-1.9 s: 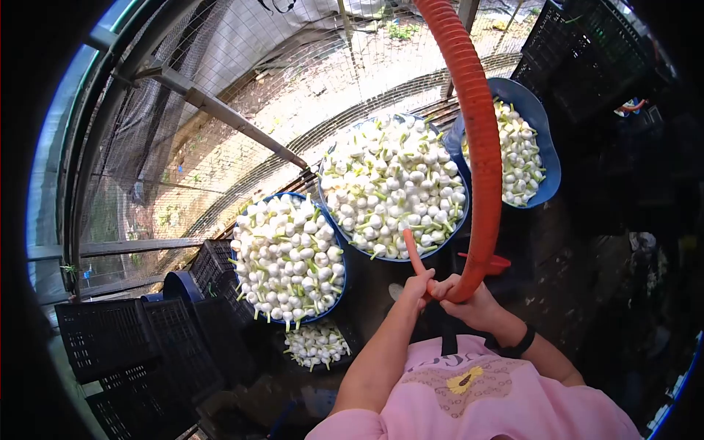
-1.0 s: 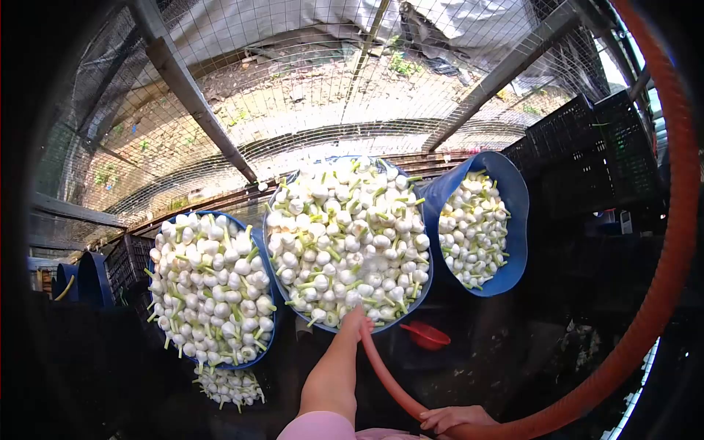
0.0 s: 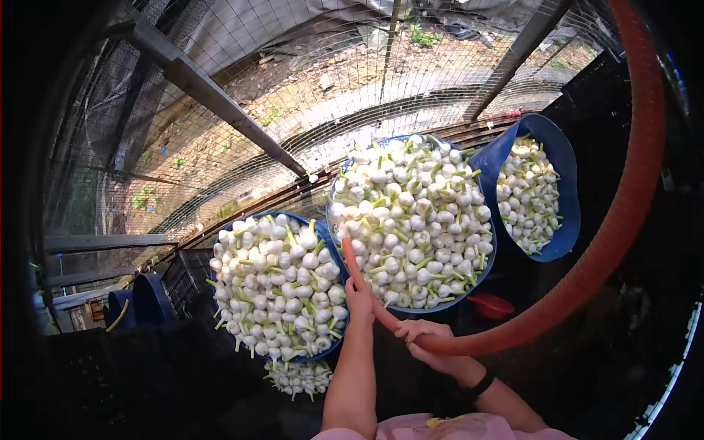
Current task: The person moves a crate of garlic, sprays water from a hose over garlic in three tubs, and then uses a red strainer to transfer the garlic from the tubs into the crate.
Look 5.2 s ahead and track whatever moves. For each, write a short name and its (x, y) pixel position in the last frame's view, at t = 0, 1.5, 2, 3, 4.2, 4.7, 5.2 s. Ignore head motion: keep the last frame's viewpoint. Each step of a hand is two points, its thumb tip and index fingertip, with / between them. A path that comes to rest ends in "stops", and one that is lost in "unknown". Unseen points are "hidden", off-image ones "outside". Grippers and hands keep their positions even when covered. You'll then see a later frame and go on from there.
orange corrugated hose: (611, 242) (472, 82) (413, 263) stops
left hand: (370, 284)/(355, 277) (314, 316)/(320, 312) (314, 330)/(315, 328) (454, 245)/(458, 224) (477, 246)/(486, 249) (512, 250)/(504, 232) (471, 203)/(466, 178)
right hand: (409, 345)/(412, 342) (384, 279)/(392, 261) (541, 356)/(518, 343) (515, 296)/(492, 289) (504, 258)/(484, 246) (530, 253)/(507, 244) (493, 245)/(498, 240)

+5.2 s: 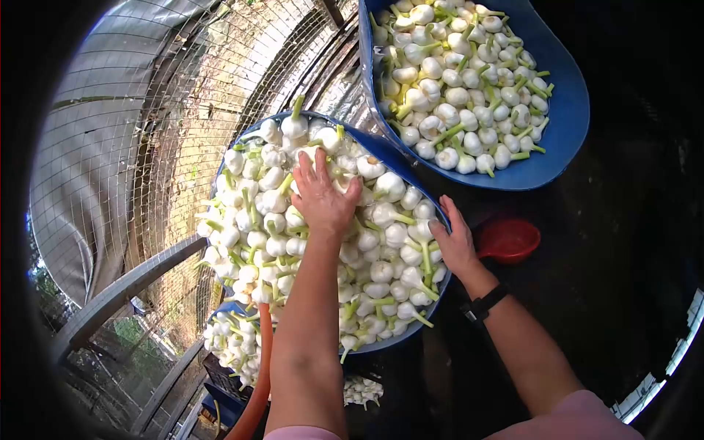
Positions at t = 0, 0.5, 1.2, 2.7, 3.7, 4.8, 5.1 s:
red plastic strainer: (507, 240) (507, 240) (507, 240) (507, 240) (507, 240) (546, 255) (426, 256)
left hand: (356, 180)/(319, 150) (357, 188)/(321, 163) (270, 200)/(246, 194) (237, 199)/(233, 195) (411, 261)/(388, 247) (364, 314)/(326, 311) (377, 292)/(329, 285)
right hand: (433, 223)/(446, 199) (439, 215)/(438, 196) (439, 215)/(437, 195) (439, 216)/(438, 196) (502, 256)/(492, 264) (554, 309)/(555, 298) (480, 311)/(497, 271)

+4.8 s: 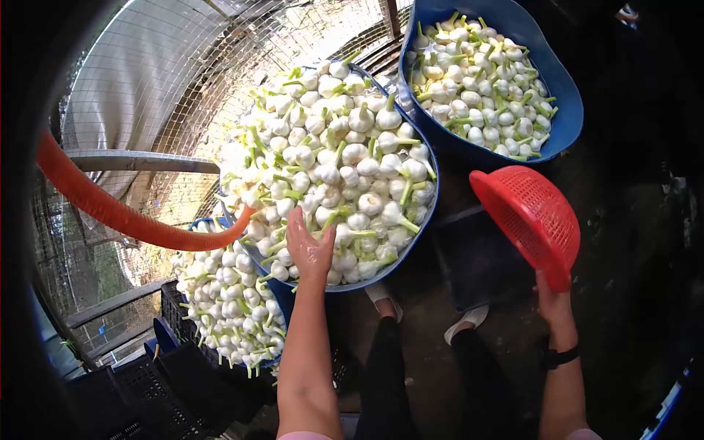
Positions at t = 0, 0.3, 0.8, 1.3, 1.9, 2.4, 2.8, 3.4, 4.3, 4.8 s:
red plastic strainer: (529, 220) (406, 162) (354, 188) (348, 196) (353, 202) (349, 206) (354, 201) (360, 192) (383, 189) (539, 259)
bunch of garlic bulbs: hidden hidden hidden hidden hidden hidden hidden (347, 218) (337, 188) (468, 256)
left hand: (336, 229)/(302, 209) (356, 221)/(315, 196) (343, 202)/(324, 195) (234, 257)/(231, 252) (238, 190)/(238, 187) (197, 224)/(202, 228) (293, 246)/(271, 238) (310, 231)/(293, 224) (311, 208)/(278, 196) (484, 279)/(461, 255)
right hand: (536, 269)/(537, 261) (450, 199)/(466, 152) (399, 210)/(394, 165) (373, 232)/(390, 189) (376, 236)/(394, 196) (371, 246)/(392, 205) (374, 242)/(396, 204) (377, 234)/(396, 212) (388, 238)/(382, 231) (539, 304)/(554, 288)

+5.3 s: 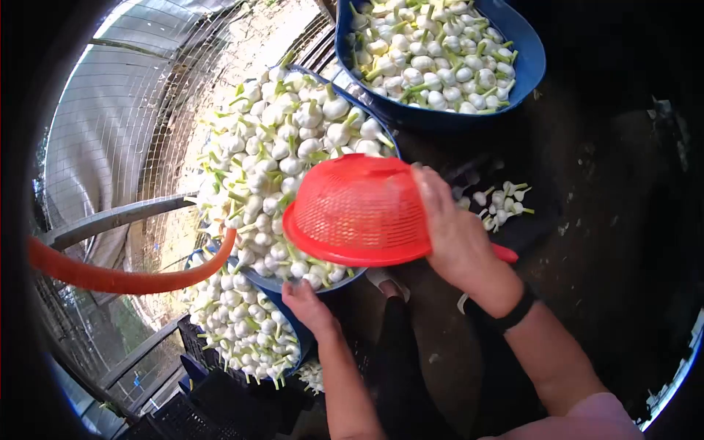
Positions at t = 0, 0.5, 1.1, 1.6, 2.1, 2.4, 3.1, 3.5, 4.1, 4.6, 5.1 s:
red plastic strainer: (359, 211) (315, 200) (320, 183) (319, 190) (415, 190) (533, 207) (327, 181) (330, 175) (331, 179) (336, 170) (496, 202)
bunch of garlic bulbs: hidden hidden (330, 219) (314, 215) (377, 214) (487, 228) (474, 200) (474, 200) (474, 200) (474, 200) hidden
bunch of garlic bulbs: hidden hidden hidden hidden hidden hidden hidden hidden (350, 196) (335, 183) (413, 200)
left hand: (307, 280)/(289, 280) (288, 236)/(304, 240) (284, 226)/(283, 230) (275, 231)/(267, 231) (346, 233)/(350, 212) (467, 234)/(443, 222) (282, 254)/(294, 262) (292, 248)/(304, 242) (284, 221)/(287, 219) (286, 210)/(267, 210) (439, 237)/(404, 217)
right hand: (436, 224)/(434, 172) (349, 213)/(334, 174) (348, 215)/(358, 175) (341, 230)/(356, 190) (438, 250)/(446, 211) (548, 243)/(573, 213) (376, 193)/(367, 152) (361, 206)/(370, 164) (356, 211)/(355, 194) (358, 218)/(352, 207) (503, 264)/(495, 260)

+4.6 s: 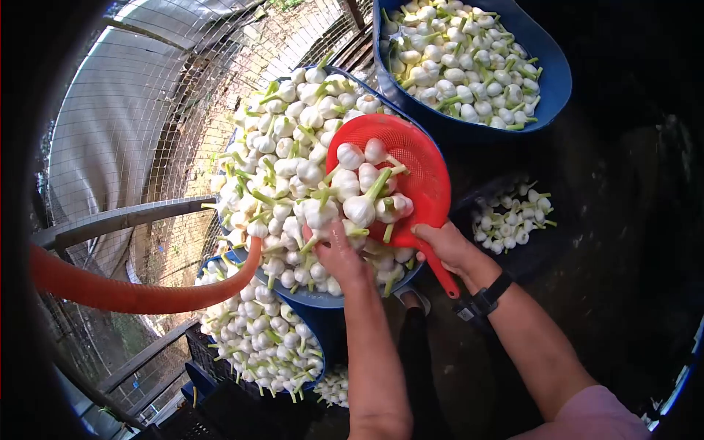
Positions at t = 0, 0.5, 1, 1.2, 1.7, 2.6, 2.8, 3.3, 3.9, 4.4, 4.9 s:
orange corrugated hose: (132, 298) (132, 298) (132, 298) (132, 298) (132, 298) (132, 298) (132, 298) (132, 298) (132, 298) (93, 155) (225, 16)
red plastic strainer: (389, 179) (540, 216) (529, 204) (410, 189) (366, 180) (377, 191) (389, 196) (541, 230) (606, 251) (557, 303) (564, 316)
bunch of garlic bulbs: (359, 192) (439, 212) (498, 212) (517, 212) (517, 212) (517, 212) (517, 212) (517, 212) hidden hidden hidden
bunch of garlic bulbs: hidden hidden hidden hidden (374, 218) (361, 204) (356, 212) (450, 231) (515, 217) stops
left hand: (337, 219)/(310, 218) (501, 250)/(466, 231) (435, 285)/(417, 276) (342, 294)/(334, 291) (332, 237)/(333, 254) (323, 215)/(310, 209) (324, 216)/(309, 209) (493, 245)/(476, 227) (325, 350)/(327, 342) (257, 246)/(272, 250) (286, 268)/(287, 268)
right hand: (413, 229)/(404, 218) (545, 274)/(538, 271) (558, 243)/(583, 196) (473, 207)/(470, 158) (402, 209)/(409, 166) (398, 232)/(393, 220) (408, 241)/(402, 226) (557, 274)/(558, 247) (605, 289)/(598, 286) (559, 346)/(555, 336) (564, 369)/(564, 353)

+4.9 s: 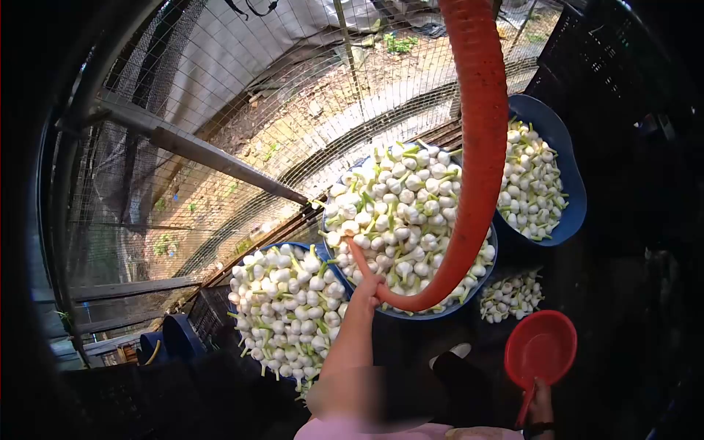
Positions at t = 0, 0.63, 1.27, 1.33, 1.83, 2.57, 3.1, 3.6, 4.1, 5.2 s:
orange corrugated hose: (484, 143) (418, 244) (525, 277) (533, 279) (543, 287) (530, 268) (489, 179) (468, 145) (429, 181) (460, 70)
red plastic strainer: (540, 349) (542, 392) (531, 415) (530, 414) (531, 423) (531, 433) (564, 408) (598, 375) (594, 315) (588, 273)
left hand: (383, 277)/(381, 278) (457, 328)/(455, 332) (532, 311)/(534, 316) (535, 313)/(537, 317) (565, 312)/(565, 317) (542, 306)/(545, 312) unknown
right hand: (537, 377)/(536, 372) (534, 413)/(529, 411) (518, 434)/(514, 431) (518, 433)/(513, 430) outside/(512, 439) outside unknown

